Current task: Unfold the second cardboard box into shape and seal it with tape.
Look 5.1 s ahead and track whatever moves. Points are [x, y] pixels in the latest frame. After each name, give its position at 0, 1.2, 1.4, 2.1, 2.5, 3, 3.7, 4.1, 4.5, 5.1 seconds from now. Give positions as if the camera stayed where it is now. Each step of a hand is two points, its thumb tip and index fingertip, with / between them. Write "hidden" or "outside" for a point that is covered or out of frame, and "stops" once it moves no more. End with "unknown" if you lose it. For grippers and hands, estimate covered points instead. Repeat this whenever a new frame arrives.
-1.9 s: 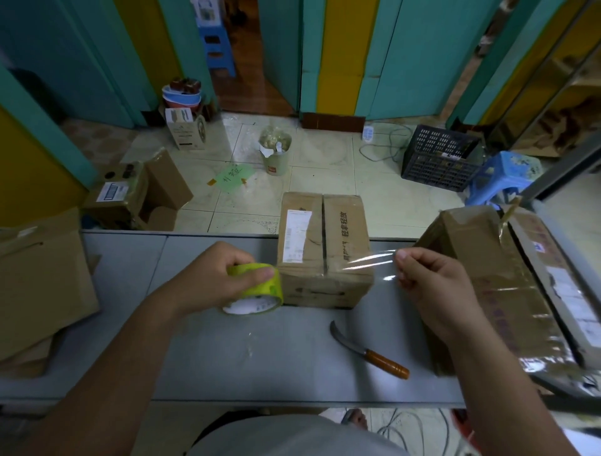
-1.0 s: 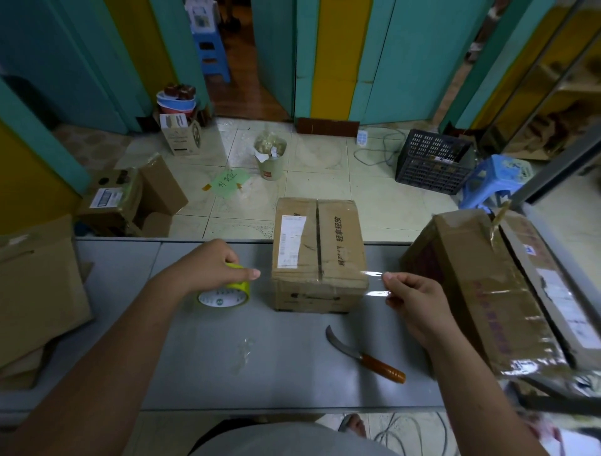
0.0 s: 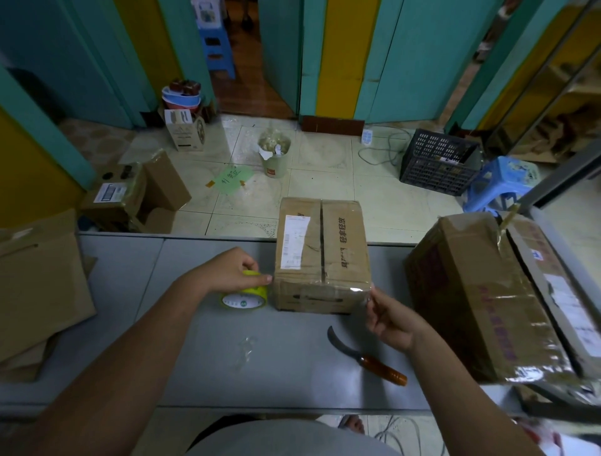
yellow-green tape roll: [244, 291] [297, 342] [299, 342] [292, 350] [291, 349] [289, 345] [288, 342] [283, 337] [280, 329] [249, 319]
curved knife with orange handle: [364, 361] [365, 362] [365, 362] [348, 338] [331, 334] [340, 342] [364, 366] [366, 366] [373, 371] [373, 371]
left hand: [271, 279]/[250, 286] [300, 330]/[288, 313] [303, 327]/[291, 281] [310, 329]/[301, 274] [310, 327]/[298, 271] [310, 327]/[299, 271] [305, 327]/[300, 271] [302, 330]/[303, 271] [298, 327]/[297, 268] [274, 339]/[269, 283]
right hand: [367, 290]/[358, 290] [360, 385]/[372, 355] [368, 378]/[369, 371] [348, 352]/[348, 335] [330, 339]/[338, 349] [343, 354]/[349, 360] [366, 379]/[364, 366] [371, 357]/[373, 341] [307, 308]/[312, 293] [301, 320]/[312, 295]

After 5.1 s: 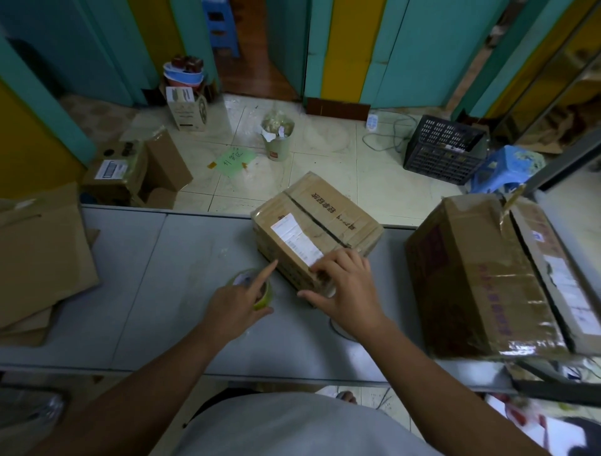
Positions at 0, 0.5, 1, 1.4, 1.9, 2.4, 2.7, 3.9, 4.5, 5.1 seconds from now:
small printed cardboard box with white label: [316, 233] [316, 233] [325, 229] [325, 229] [325, 229] [325, 229] [325, 229] [327, 236] stops
left hand: [274, 312]/[271, 258] [281, 270]/[277, 248] [299, 249]/[303, 237] [323, 260]/[328, 249] [305, 260]/[315, 245] [285, 260]/[293, 234] [284, 262]/[274, 237] [275, 269]/[278, 258] [268, 267]/[270, 263] [268, 271]/[269, 265]
right hand: [302, 292]/[314, 269] [385, 232]/[381, 219] [361, 260]/[372, 248] [336, 262]/[337, 250] [354, 270]/[348, 250] [366, 277]/[367, 251] [359, 279]/[371, 268] [369, 288]/[368, 283] [366, 302]/[367, 287] [366, 299]/[365, 288]

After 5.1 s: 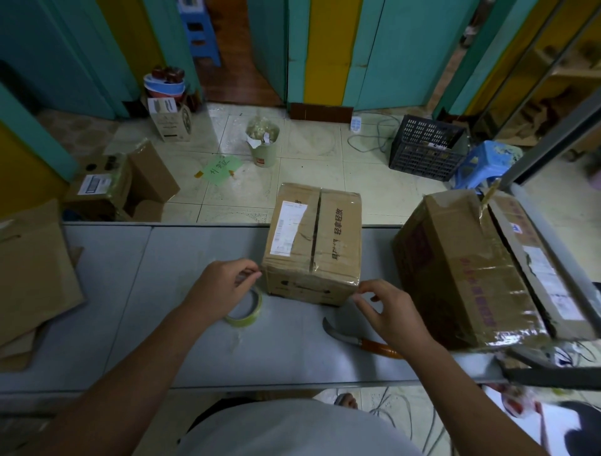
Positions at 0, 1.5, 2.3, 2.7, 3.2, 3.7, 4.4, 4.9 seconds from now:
small printed cardboard box with white label: [314, 244] [315, 241] [313, 240] [315, 239] [314, 240] [314, 241] [306, 239] [312, 231]
left hand: [256, 278]/[257, 271] [288, 287]/[275, 258] [255, 266]/[261, 262] [263, 259]/[261, 241] [260, 256]/[264, 252] [266, 273]/[266, 255] [266, 231]/[272, 237] [281, 219]/[278, 208]
right hand: [354, 299]/[354, 289] [351, 290]/[350, 266] [352, 290]/[349, 267] [353, 289]/[350, 267] [348, 287]/[348, 269] [345, 292]/[346, 266] [358, 256]/[357, 251] [338, 248]/[342, 247]

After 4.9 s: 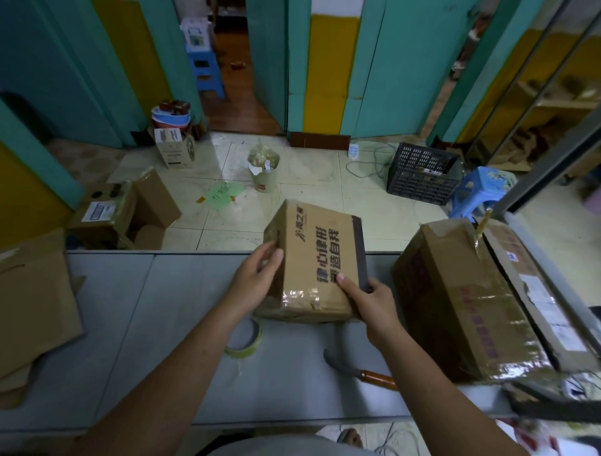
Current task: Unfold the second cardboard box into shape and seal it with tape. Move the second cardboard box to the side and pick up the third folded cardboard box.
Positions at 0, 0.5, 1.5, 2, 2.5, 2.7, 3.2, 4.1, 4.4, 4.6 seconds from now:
small printed cardboard box with white label: [313, 261] [307, 252] [316, 266] [361, 280] [378, 291] [380, 292] stops
plain folding cardboard box with barcode sticker: [33, 301] [33, 301] [33, 301] [33, 301] [33, 301] [33, 301] [33, 301] [33, 301] outside outside
left hand: [282, 250]/[279, 239] [272, 251]/[276, 247] [275, 269]/[273, 239] [338, 283]/[327, 256] [369, 299]/[345, 272] [368, 295]/[350, 268] [283, 269]/[263, 235] outside outside outside
right hand: [338, 278]/[342, 276] [376, 267]/[392, 264] [344, 286]/[365, 259] [380, 294]/[406, 271] [414, 315]/[424, 296] [411, 313]/[415, 296] [308, 273]/[320, 239] [11, 310]/[32, 276] [6, 313]/[66, 286] [26, 308]/[57, 291]

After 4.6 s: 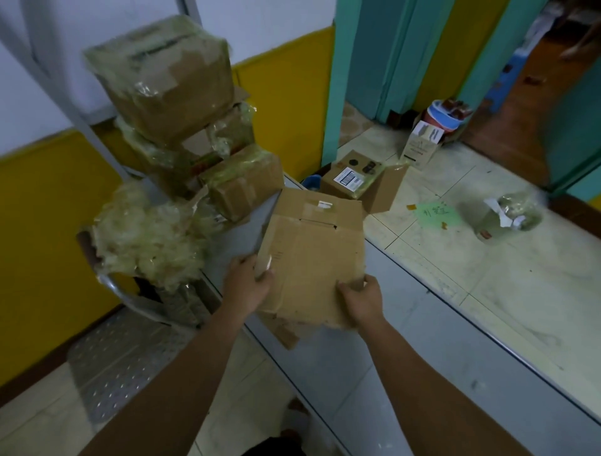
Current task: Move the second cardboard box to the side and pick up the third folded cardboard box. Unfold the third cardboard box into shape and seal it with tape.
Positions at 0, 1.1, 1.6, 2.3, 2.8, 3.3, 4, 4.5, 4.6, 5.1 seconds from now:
plain folding cardboard box with barcode sticker: [311, 259] [543, 406] [503, 368] [524, 344] [573, 357] [570, 392] [561, 381] [572, 390] [573, 386] [558, 379]
left hand: [269, 271]/[267, 270] [419, 341]/[432, 327] [420, 346]/[412, 322] [558, 423]/outside outside [431, 326]/[435, 258] [449, 281]/[459, 267] [453, 293]/[473, 282] [460, 305]/[481, 289] [448, 332]/[464, 262]
right hand: [339, 282]/[356, 278] [514, 403]/[532, 386] [495, 399]/[511, 400] [529, 392]/[530, 380] [599, 383]/outside outside [585, 414]/outside [565, 422]/outside [550, 424]/outside [562, 422]/outside

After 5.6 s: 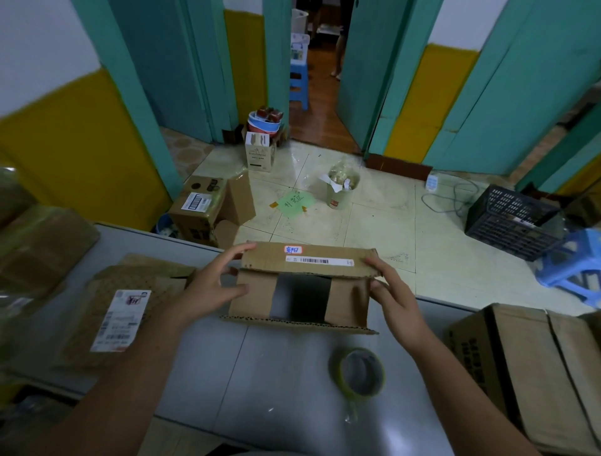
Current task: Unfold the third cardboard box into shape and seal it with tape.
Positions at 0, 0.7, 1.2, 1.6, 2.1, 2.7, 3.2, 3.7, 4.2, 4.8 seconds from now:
plain folding cardboard box with barcode sticker: [303, 287] [306, 291] [302, 287] [301, 278] [305, 272] [300, 279] [301, 292] [288, 304] [287, 305] [286, 312]
left hand: [253, 288]/[257, 244] [248, 276]/[259, 248] [248, 270]/[242, 247] [247, 265]/[252, 252] [256, 308]/[246, 280] [240, 287]/[248, 284] [243, 330]/[237, 296] [226, 299]/[232, 301] [250, 311]/[231, 252] [247, 325]/[248, 286]
right hand: [374, 282]/[365, 259] [356, 318]/[365, 280] [356, 288]/[373, 267] [359, 279]/[357, 268] [342, 315]/[356, 289] [358, 303]/[353, 294] [345, 337]/[351, 310] [352, 316]/[345, 332] [326, 316]/[351, 259] [329, 321]/[332, 288]

